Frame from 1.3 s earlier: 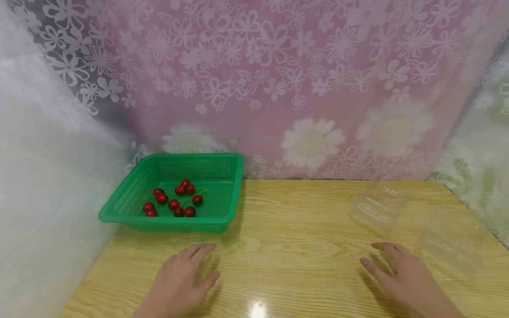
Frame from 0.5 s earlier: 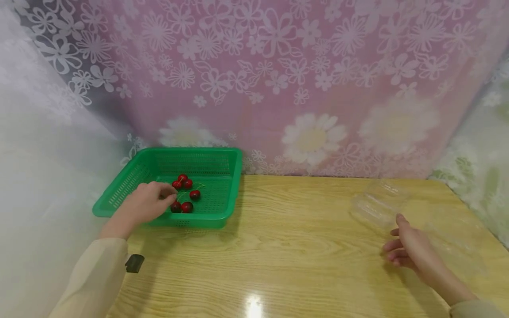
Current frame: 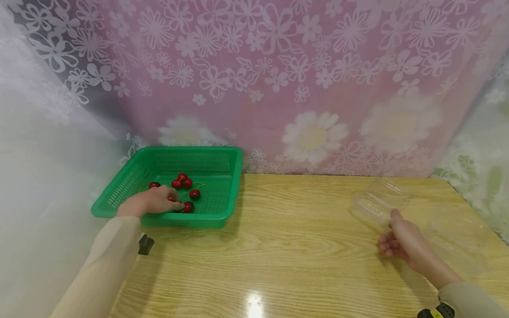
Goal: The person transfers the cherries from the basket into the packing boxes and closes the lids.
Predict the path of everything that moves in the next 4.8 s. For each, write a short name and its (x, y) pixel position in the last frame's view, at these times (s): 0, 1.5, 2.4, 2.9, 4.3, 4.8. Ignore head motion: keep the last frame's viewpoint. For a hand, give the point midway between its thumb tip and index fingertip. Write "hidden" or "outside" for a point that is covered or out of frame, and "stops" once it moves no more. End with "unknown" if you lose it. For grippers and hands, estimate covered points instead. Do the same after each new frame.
clear plastic clamshell box: (379, 204) (349, 217) (344, 219) (340, 219) (332, 218) (330, 218)
pair of red cherries: (186, 208) (186, 208) (185, 206) (192, 196) (210, 176) (239, 184)
left hand: (188, 205) (189, 209) (181, 204) (185, 195) (201, 180) (228, 189)
right hand: (394, 217) (364, 243) (362, 249) (361, 252) (353, 250) (351, 250)

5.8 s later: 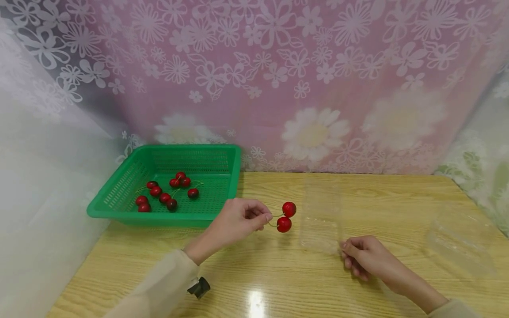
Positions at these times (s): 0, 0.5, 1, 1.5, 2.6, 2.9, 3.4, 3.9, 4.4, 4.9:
pair of red cherries: (286, 217) (300, 228) (307, 232) (315, 234) (320, 233) stops
left hand: (276, 219) (293, 228) (302, 230) (308, 233) (314, 236) (314, 236) (305, 233) (257, 212) (198, 188) (183, 188)

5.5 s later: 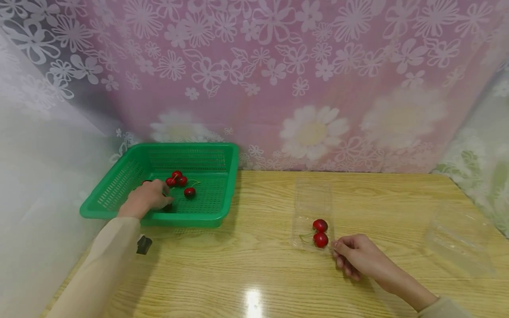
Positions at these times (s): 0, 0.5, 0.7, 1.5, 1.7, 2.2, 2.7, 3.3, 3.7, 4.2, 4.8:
pair of red cherries: (167, 205) (170, 206) (171, 206) (174, 207) (174, 206) (174, 206) (171, 205) (173, 199) (177, 193) (190, 186) (207, 186)
left hand: (177, 197) (176, 205) (179, 206) (181, 199) (181, 196) (177, 195) (177, 192) (176, 186) (179, 180) (190, 172) (205, 172)

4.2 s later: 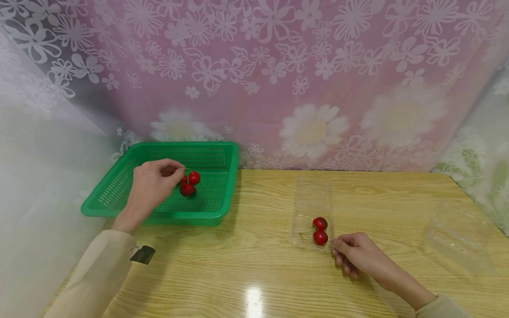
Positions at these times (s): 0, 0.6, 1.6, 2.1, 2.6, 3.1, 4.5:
pair of red cherries: (190, 184) (207, 184) (241, 194) (258, 204) (277, 212) (292, 222) (309, 231)
left hand: (190, 170) (205, 170) (237, 184) (256, 196) (275, 202) (292, 211) (305, 217)

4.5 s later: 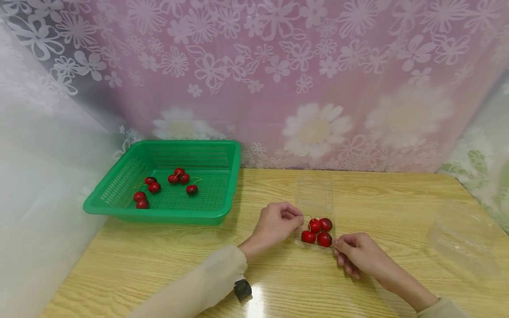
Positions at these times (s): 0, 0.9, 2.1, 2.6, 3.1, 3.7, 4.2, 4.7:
pair of red cherries: (188, 184) (188, 184) (188, 184) (188, 184) (188, 184) (190, 183) (193, 190) (197, 201)
left hand: (308, 218) (310, 216) (307, 226) (238, 185) (206, 190) (197, 200) (202, 203) (202, 198)

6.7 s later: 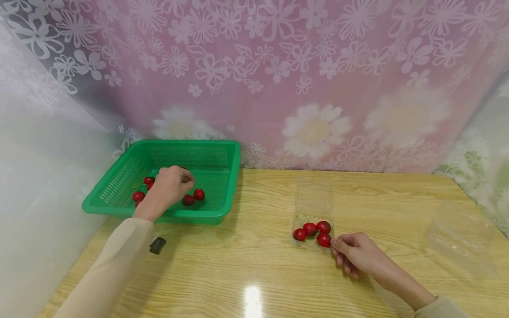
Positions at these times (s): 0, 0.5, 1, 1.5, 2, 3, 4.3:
pair of red cherries: (194, 198) (200, 189) (208, 185) (217, 181) (230, 185) (269, 200) (307, 214)
left hand: (198, 184) (205, 175) (212, 171) (222, 168) (235, 174) (272, 190) (309, 207)

